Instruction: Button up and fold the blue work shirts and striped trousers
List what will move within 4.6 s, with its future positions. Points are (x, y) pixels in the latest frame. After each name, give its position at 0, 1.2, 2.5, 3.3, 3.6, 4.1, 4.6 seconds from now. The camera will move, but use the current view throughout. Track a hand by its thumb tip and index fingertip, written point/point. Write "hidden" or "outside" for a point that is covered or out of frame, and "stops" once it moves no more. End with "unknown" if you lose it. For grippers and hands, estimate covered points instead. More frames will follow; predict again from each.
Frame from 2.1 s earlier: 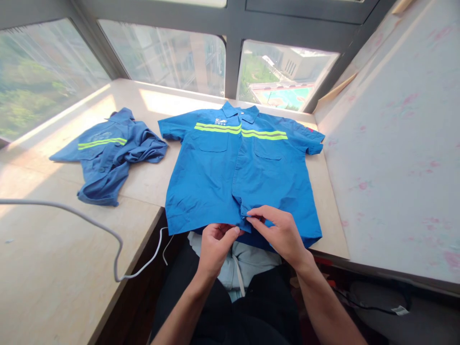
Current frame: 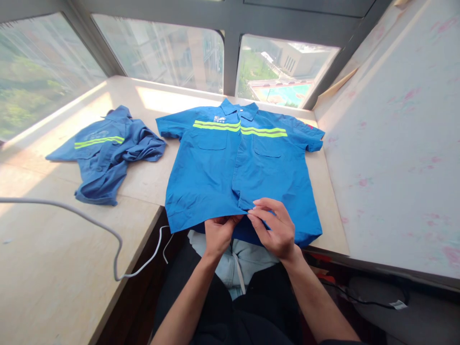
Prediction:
bright blue work shirt with yellow stripes: (240, 168) (239, 169) (235, 170) (232, 167) (230, 164) stops
left hand: (246, 212)/(238, 203) (200, 224)/(206, 223) (144, 211)/(151, 206) (176, 213)/(164, 206) (210, 191)/(202, 178) (214, 192)/(206, 181) (221, 205)/(223, 188)
right hand: (253, 217)/(247, 214) (250, 226)/(245, 212) (286, 200)/(299, 188) (274, 209)/(279, 188) (278, 232)/(271, 218) (317, 240)/(314, 223) (278, 232)/(262, 211)

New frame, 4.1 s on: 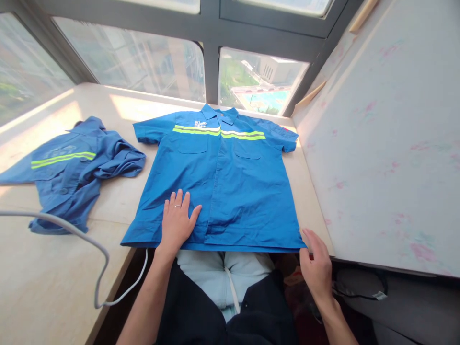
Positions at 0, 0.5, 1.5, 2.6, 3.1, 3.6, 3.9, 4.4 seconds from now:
left hand: (202, 207)/(192, 194) (209, 219)/(211, 200) (217, 207)/(214, 198) (214, 198)/(218, 201) (215, 199)/(218, 204) (215, 199)/(218, 204) (215, 200)/(220, 203) (215, 197)/(221, 200)
right hand: (306, 246)/(301, 228) (268, 242)/(252, 223) (232, 211)/(220, 208) (226, 200)/(215, 200) (224, 198)/(222, 201) (225, 197)/(218, 200) (223, 200)/(222, 203) (225, 200)/(222, 203)

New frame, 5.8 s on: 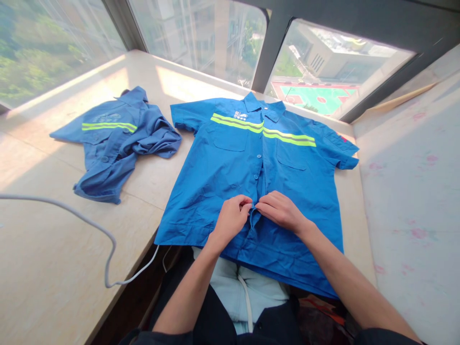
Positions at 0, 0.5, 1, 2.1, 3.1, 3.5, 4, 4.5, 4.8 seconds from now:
right hand: (259, 208)/(256, 210) (260, 208)/(251, 205) (259, 207)/(247, 204) (258, 205)/(250, 208) (256, 200)/(248, 205) (257, 204)/(254, 206) (254, 205)/(252, 209) stops

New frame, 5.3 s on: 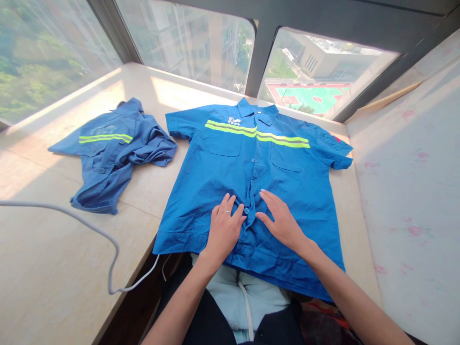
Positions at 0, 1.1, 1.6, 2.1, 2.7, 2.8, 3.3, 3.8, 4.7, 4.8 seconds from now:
bright blue work shirt with yellow stripes: (253, 177) (252, 183) (249, 181) (251, 183) (253, 188) stops
left hand: (243, 218)/(244, 207) (177, 196)/(177, 198) (167, 188)/(167, 199) (175, 194)/(168, 199) (169, 218)/(160, 228) (170, 219)/(162, 229) (164, 210)/(163, 219) (168, 215)/(166, 221) (175, 207)/(165, 197) (193, 203)/(186, 190)
right hand: (258, 213)/(258, 195) (276, 221)/(278, 202) (281, 224)/(282, 205) (299, 230)/(306, 211) (275, 250)/(274, 228) (272, 247)/(271, 232) (282, 241)/(278, 242) (298, 281)/(297, 249) (324, 270)/(312, 252) (313, 254)/(304, 237)

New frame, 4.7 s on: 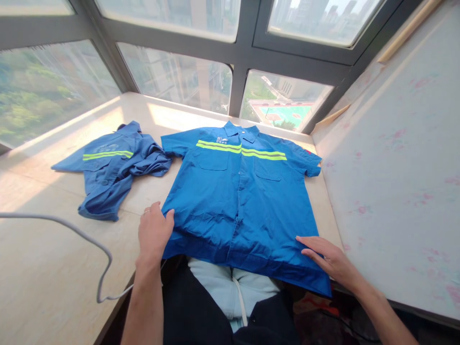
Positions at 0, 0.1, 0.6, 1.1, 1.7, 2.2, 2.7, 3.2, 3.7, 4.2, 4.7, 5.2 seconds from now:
left hand: (173, 209)/(164, 202) (188, 204)/(182, 194) (239, 200)/(237, 191) (240, 195)/(240, 194) (240, 192)/(241, 191) (239, 191)/(240, 190) (240, 191)/(240, 190) (239, 191)/(240, 190) (242, 195)/(243, 190) (238, 193)/(241, 191) (240, 193)/(239, 191) (240, 192)/(243, 191)
right hand: (302, 252)/(293, 239) (292, 238)/(284, 226) (241, 192)/(231, 187) (250, 194)/(241, 193) (248, 191)/(241, 190) (247, 193)/(239, 191) (246, 195)/(242, 194) (247, 198)/(242, 195) (252, 198)/(247, 200) (246, 195)/(240, 192) (246, 192)/(241, 192) (247, 192)/(244, 195)

